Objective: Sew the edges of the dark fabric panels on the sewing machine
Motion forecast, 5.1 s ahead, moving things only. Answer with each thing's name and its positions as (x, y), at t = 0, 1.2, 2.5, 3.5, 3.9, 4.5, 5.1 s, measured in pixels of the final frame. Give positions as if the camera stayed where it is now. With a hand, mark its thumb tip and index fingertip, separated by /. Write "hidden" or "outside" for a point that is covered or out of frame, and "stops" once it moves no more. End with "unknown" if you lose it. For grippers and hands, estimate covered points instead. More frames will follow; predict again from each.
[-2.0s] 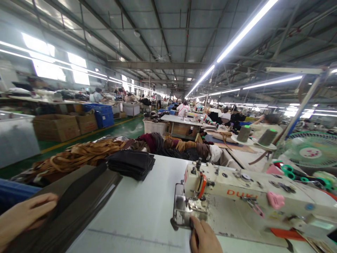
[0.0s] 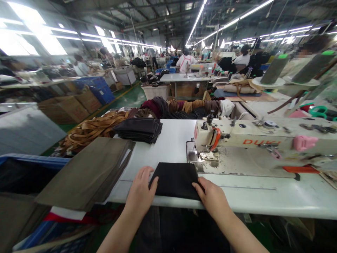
dark olive-black fabric panel: (175, 181) (175, 179) (178, 168) (178, 166) (179, 164) (181, 154) (180, 146)
left hand: (156, 176)/(156, 172) (188, 166)/(184, 165) (197, 168)/(202, 162) (196, 166)/(200, 159) (194, 170)/(200, 165) (192, 173)/(200, 168) (191, 162)/(198, 157)
right hand: (195, 183)/(199, 188) (198, 183)/(195, 173) (204, 176)/(201, 168) (204, 176)/(202, 166) (204, 177)/(202, 168) (204, 176)/(201, 167) (205, 173)/(202, 161)

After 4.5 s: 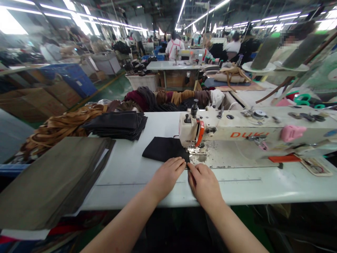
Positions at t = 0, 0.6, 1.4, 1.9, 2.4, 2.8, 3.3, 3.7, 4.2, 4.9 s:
dark olive-black fabric panel: (166, 150) (166, 141) (166, 140) (155, 143) (164, 170) (166, 173) (170, 173) (169, 173) (166, 176) (166, 172)
left hand: (178, 171)/(186, 164) (178, 158)/(185, 152) (164, 143)/(172, 138) (156, 148)/(161, 140) (161, 162)/(158, 160) (161, 172)/(156, 157) (169, 175)/(160, 158) (172, 172)/(165, 157) (184, 172)/(190, 161) (183, 168)/(190, 158)
right hand: (191, 173)/(188, 163) (192, 169)/(189, 156) (193, 170)/(190, 157) (194, 169)/(190, 157) (198, 165)/(197, 164) (189, 171)/(191, 174) (191, 177)/(198, 183) (192, 178)/(197, 178) (191, 178)/(196, 176) (189, 174)/(194, 175)

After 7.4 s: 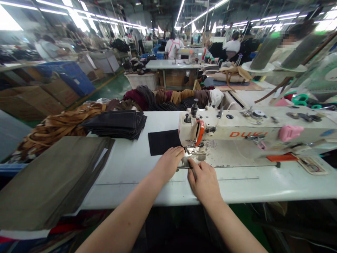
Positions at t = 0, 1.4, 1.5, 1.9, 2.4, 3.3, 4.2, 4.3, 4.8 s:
dark olive-black fabric panel: (166, 142) (140, 122) (123, 114) (115, 119) stops
dark olive-black fabric panel: (50, 181) (50, 181) (50, 181) (50, 181) (57, 171) (60, 178) (166, 177) (166, 177) (164, 180)
left hand: (178, 158)/(186, 152) (126, 123)/(124, 126) (114, 118)/(111, 123) (105, 131)/(97, 129) (67, 183)/(67, 182) (75, 179)/(80, 178) (142, 187)/(143, 193) (142, 182)/(141, 190) (153, 172)/(156, 162)
right hand: (191, 170)/(190, 159) (192, 169)/(190, 159) (191, 169)/(190, 159) (191, 169)/(190, 160) (190, 170)/(190, 159) (181, 178)/(180, 164) (185, 186)/(190, 194) (185, 182)/(189, 190) (184, 183)/(189, 189)

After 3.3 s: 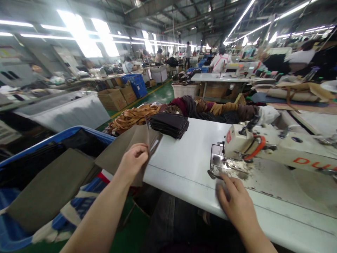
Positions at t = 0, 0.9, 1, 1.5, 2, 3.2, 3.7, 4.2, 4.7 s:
dark olive-black fabric panel: (136, 151) (202, 181) (201, 180) (200, 182) (197, 180) (194, 179) (198, 173) (200, 169) (200, 168)
left hand: (148, 154)/(148, 155) (183, 179)/(181, 185) (183, 176)/(179, 182) (194, 171)/(198, 163) (211, 169)/(208, 170) (215, 176)/(221, 174) (219, 180)/(227, 174) (222, 174)/(229, 170) (220, 173)/(227, 168)
right hand: (220, 186)/(220, 173) (222, 196)/(226, 207) (222, 193)/(225, 203) (221, 193)/(224, 201) (224, 195)/(225, 183) (222, 195)/(220, 184) (227, 190)/(227, 179) (228, 184)/(228, 174) (228, 183)/(228, 173)

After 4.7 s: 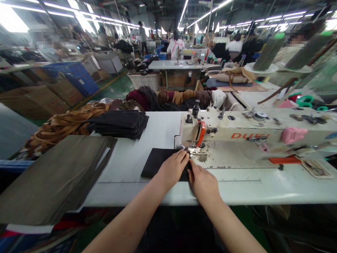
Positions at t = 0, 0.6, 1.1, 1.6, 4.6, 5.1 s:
dark olive-black fabric panel: (165, 164) (165, 163) (166, 161) (167, 151) hidden hidden
left hand: (184, 163)/(189, 155) (181, 163)/(188, 155) (183, 184)/(190, 175) (178, 172)/(188, 165) unknown

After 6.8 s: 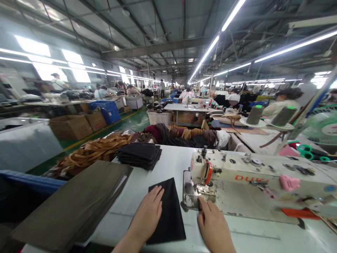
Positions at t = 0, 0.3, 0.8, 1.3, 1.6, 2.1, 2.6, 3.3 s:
dark olive-black fabric panel: (165, 212) (166, 211) (167, 214) (170, 206) (171, 210) (171, 210) (171, 212) (174, 211)
left hand: (158, 202)/(163, 191) (159, 202)/(164, 191) (156, 207)/(159, 196) (160, 207)/(162, 190) (164, 214)/(162, 194) (166, 217)/(162, 195) (183, 211)/(192, 201) (192, 208)/(198, 199)
right hand: (205, 212)/(199, 198) (206, 213)/(200, 198) (205, 211)/(200, 198) (202, 214)/(200, 207) (192, 216)/(196, 224) (193, 223)/(198, 231) (195, 226)/(198, 222) (199, 222)/(203, 221)

